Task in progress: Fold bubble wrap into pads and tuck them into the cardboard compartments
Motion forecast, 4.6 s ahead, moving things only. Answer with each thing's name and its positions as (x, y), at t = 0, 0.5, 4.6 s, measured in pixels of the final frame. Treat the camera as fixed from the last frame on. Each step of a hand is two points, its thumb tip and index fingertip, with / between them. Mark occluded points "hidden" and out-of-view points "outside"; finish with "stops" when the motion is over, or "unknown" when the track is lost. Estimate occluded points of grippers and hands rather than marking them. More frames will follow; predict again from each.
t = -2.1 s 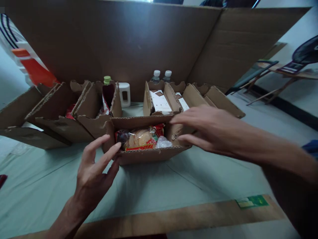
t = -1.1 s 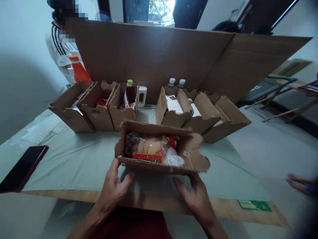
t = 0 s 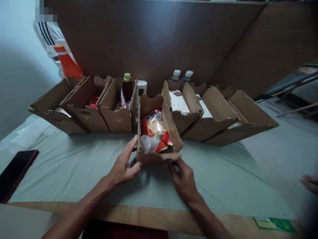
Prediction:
cardboard box with clear cracker packet: (157, 133) (147, 113) (151, 96)
left hand: (139, 158)/(139, 139) (143, 144)/(143, 138) (22, 126)/(23, 131)
right hand: (169, 161)/(165, 156) (164, 160)/(159, 157) (115, 183)/(114, 181)

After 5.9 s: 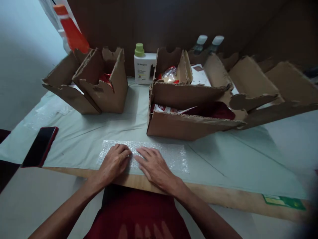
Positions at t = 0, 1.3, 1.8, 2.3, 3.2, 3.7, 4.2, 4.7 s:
bubble wrap sheet: (143, 157) (126, 164) (126, 141) (122, 146) (124, 147) (121, 172) (207, 164) (187, 119)
left hand: (127, 156)/(133, 155) (115, 160)/(126, 148) (121, 154)/(122, 139) (121, 165)/(125, 153) (118, 154)/(117, 146) (125, 169)/(127, 163) (156, 138)/(164, 116) (162, 128)/(170, 130)
right hand: (145, 163)/(138, 157) (143, 188)/(139, 180) (146, 165)/(142, 152) (140, 159)/(134, 156) (135, 157)/(130, 151) (138, 175)/(140, 154) (221, 166)/(219, 153) (195, 121)/(196, 120)

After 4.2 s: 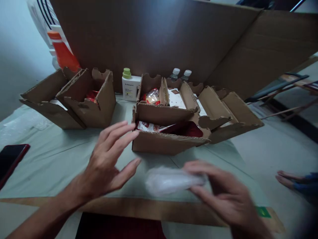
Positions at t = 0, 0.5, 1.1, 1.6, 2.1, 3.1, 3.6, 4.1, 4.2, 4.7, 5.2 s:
cardboard box with maroon and white packet: (169, 131) (167, 129) (166, 130) (169, 132) (119, 139) (126, 131) (121, 111) (124, 101) (124, 97) stops
cardboard box with red packets: (92, 98) (92, 98) (92, 98) (92, 98) (92, 98) (92, 98) (92, 98) (92, 98) (92, 98) (90, 98) (95, 143)
bubble wrap sheet: (174, 181) (164, 137) (157, 137) hidden hidden (116, 135) (116, 108) (119, 97) (119, 94) stops
left hand: (135, 155)/(141, 135) (141, 145)/(149, 147) (142, 144)/(147, 145) (144, 149)/(134, 127) (96, 169)/(84, 147) (120, 164)/(109, 135) (114, 136)/(111, 124) (122, 130)/(122, 124) (125, 134)/(125, 124) (82, 177)/(88, 171) (50, 188)/(49, 172)
right hand: (189, 180)/(187, 168) (171, 138)/(172, 137) (169, 136)/(167, 133) (190, 149)/(190, 141) (143, 165)/(147, 164) (137, 168)/(137, 157) (134, 149)/(136, 133) (135, 153)/(130, 146) (135, 153)/(130, 148) (94, 114)/(90, 95) (118, 159)/(114, 161)

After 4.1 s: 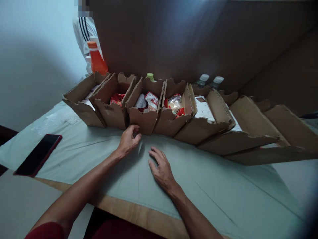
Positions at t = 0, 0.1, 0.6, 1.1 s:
cardboard box with red packets: (115, 101) (115, 101) (113, 101) (113, 147)
left hand: (140, 135)/(141, 128) (142, 139)/(143, 129) (101, 175)/(106, 171) (75, 181)/(75, 166)
right hand: (151, 160)/(146, 152) (151, 160)/(146, 154) (118, 117)/(116, 99) (140, 167)/(135, 169)

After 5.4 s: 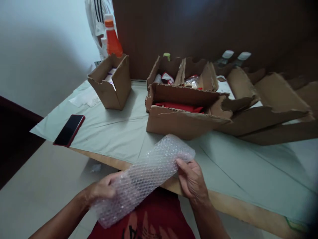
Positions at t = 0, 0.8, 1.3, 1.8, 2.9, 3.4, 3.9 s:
bubble wrap sheet: (143, 179) (167, 152) (165, 151) (166, 156) (133, 134) (133, 134) (133, 138)
left hand: (119, 192)/(130, 190) (139, 148)/(143, 148) (137, 150)/(142, 148) (124, 146)/(126, 145) (125, 149)/(125, 135) (127, 153)/(126, 137) (125, 151)/(126, 141)
right hand: (176, 157)/(175, 152) (193, 168)/(186, 162) (220, 165)/(216, 160) (201, 159)/(203, 160) (151, 153)/(151, 141) (144, 154)/(137, 154) (140, 159)/(135, 154)

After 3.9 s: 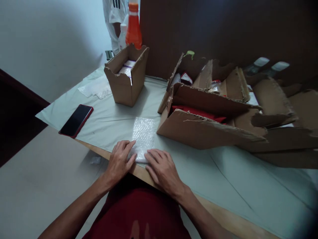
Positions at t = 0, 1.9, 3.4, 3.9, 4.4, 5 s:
cardboard box with red packets: (205, 118) (208, 121) (163, 142) (183, 135) (132, 114) (142, 103)
bubble wrap sheet: (144, 140) (243, 107) (135, 139) (150, 135) (121, 129) (141, 120)
left hand: (133, 152)/(136, 142) (172, 123)/(178, 123) (141, 156)/(134, 144) (153, 158)/(143, 137) (135, 161)/(119, 141) (146, 149)/(136, 127)
right hand: (149, 164)/(144, 157) (278, 113)/(265, 104) unknown

